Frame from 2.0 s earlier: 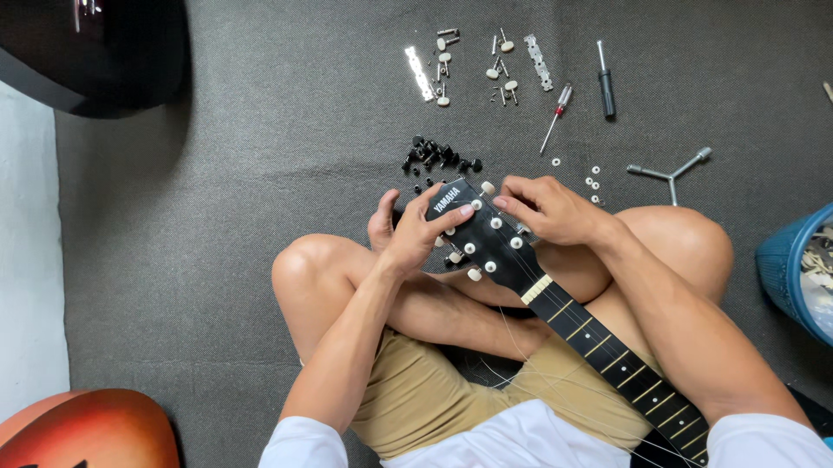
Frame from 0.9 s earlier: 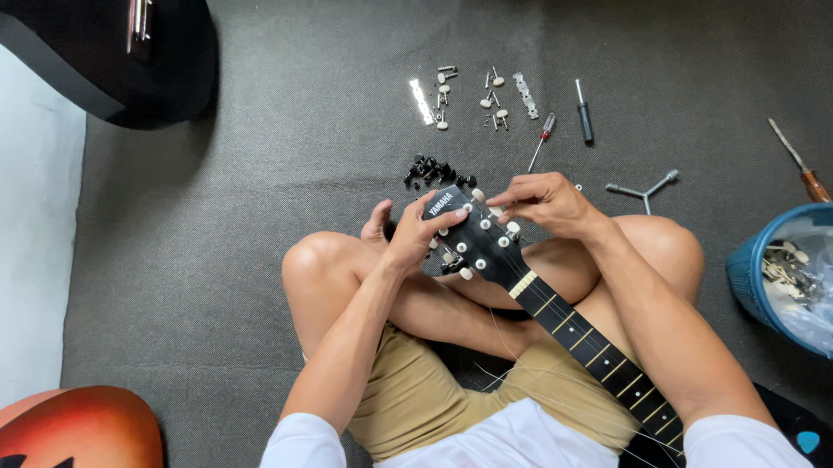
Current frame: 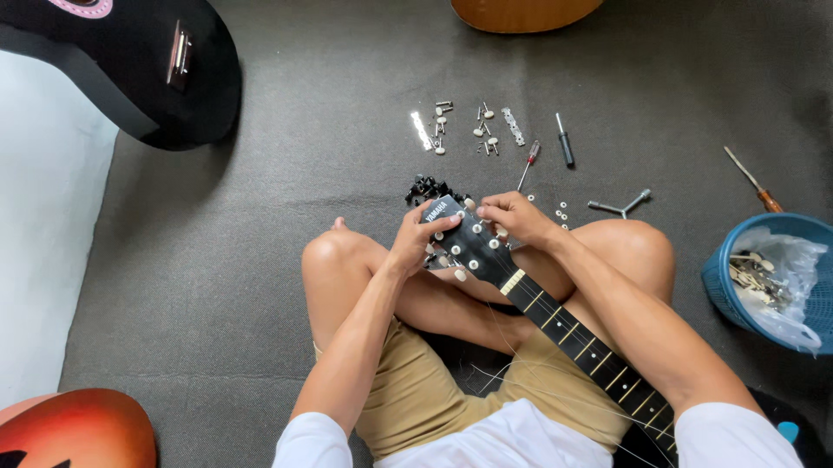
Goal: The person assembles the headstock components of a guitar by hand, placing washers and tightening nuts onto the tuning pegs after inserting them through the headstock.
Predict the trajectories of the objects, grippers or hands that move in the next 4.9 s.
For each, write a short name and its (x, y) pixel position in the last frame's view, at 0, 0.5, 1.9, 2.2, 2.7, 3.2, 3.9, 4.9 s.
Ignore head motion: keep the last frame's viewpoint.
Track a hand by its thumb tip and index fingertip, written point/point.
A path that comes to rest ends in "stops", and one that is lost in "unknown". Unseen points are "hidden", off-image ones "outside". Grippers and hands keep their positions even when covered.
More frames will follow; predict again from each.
right hand: (478, 211)/(487, 225) (490, 219)/(480, 211) (493, 212)/(484, 206) (492, 217)/(482, 207) (493, 215)/(486, 207) (492, 214)/(486, 207) (489, 209)/(484, 211) (487, 213)/(492, 224)

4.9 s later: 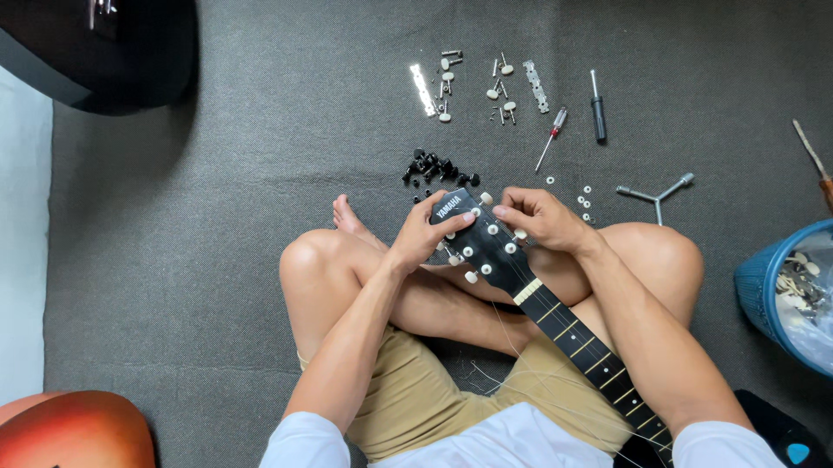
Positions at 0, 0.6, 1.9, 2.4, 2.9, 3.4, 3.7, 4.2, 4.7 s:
right hand: (500, 208)/(505, 221) (500, 216)/(495, 207) (506, 218)/(494, 205) (504, 217)/(493, 206) (494, 209)/(499, 223) (498, 183)/(498, 206) (487, 190)/(491, 206) (484, 191)/(493, 207) (481, 190)/(493, 206)

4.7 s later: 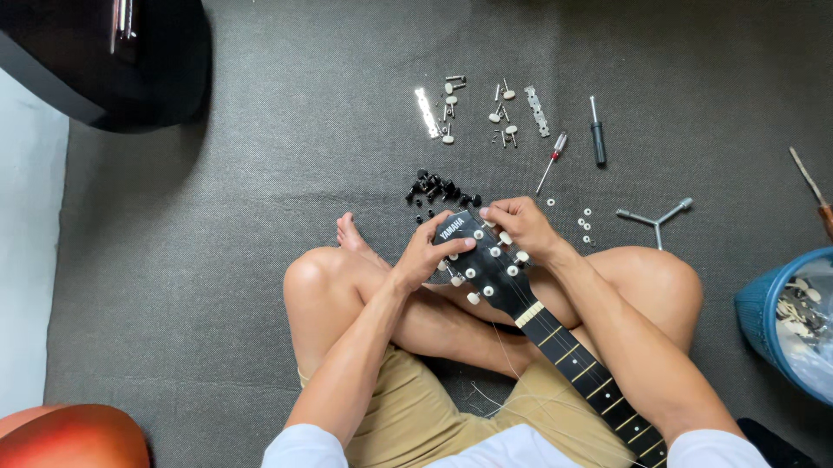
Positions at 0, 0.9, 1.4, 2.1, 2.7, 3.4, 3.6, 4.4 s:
right hand: (482, 213)/(494, 229) (491, 226)/(484, 212) (484, 219)/(484, 221) (491, 224)/(482, 210) (485, 221)/(479, 218) (481, 218)/(489, 231) (481, 216)/(495, 233) (490, 228)/(482, 212)

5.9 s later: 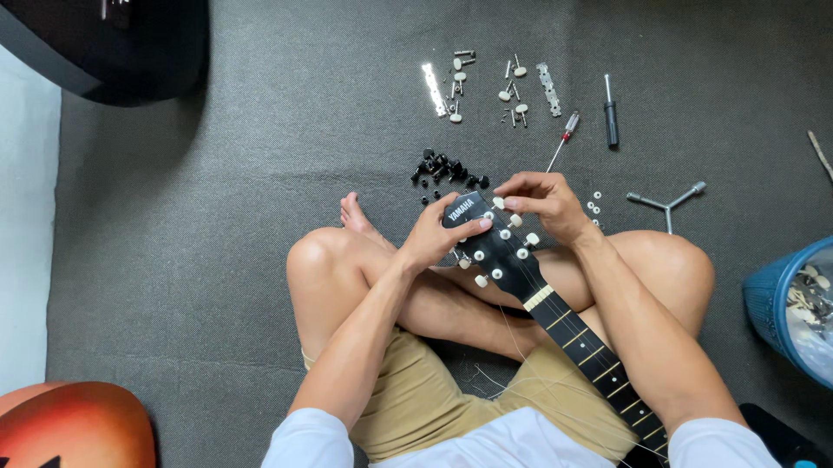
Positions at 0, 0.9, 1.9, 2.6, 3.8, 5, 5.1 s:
right hand: (505, 202)/(499, 192) (495, 197)/(496, 215) (501, 201)/(499, 195) stops

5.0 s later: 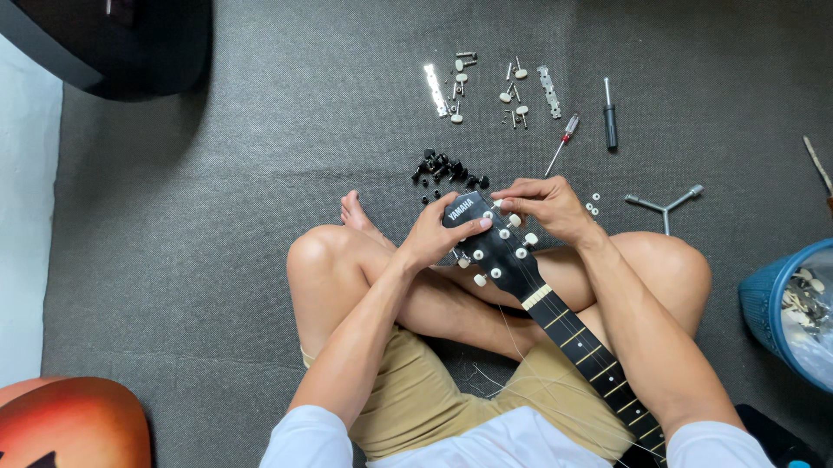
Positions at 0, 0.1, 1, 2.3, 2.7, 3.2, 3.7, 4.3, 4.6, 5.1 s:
right hand: (502, 203)/(495, 192) (500, 202)/(494, 194) (494, 197)/(499, 204) (498, 197)/(501, 209) (506, 204)/(496, 188) (503, 205)/(497, 195) (494, 194)/(493, 206) (506, 208)/(497, 196) (506, 208)/(496, 196) (499, 203)/(502, 215)

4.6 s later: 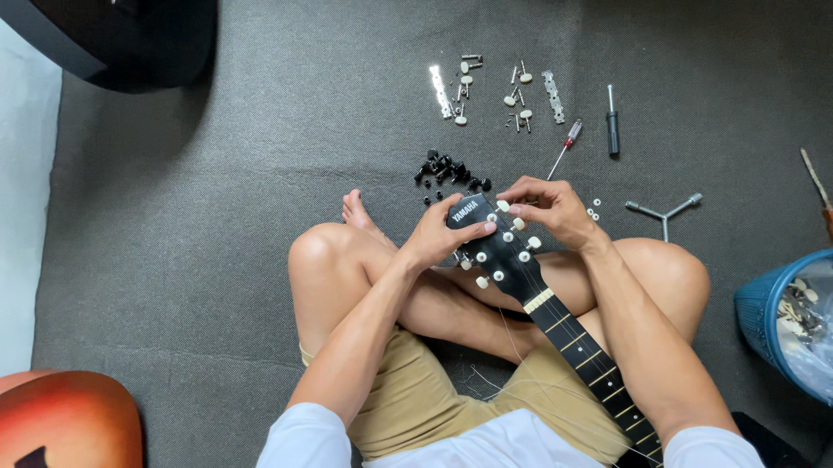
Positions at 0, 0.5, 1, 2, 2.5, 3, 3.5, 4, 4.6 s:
right hand: (509, 209)/(500, 198) (502, 204)/(505, 217) (512, 205)/(503, 190) (498, 196)/(504, 213) (508, 212)/(500, 200) (503, 202)/(502, 208) (512, 188)/(506, 199) (510, 211)/(502, 198) (505, 206)/(500, 202)

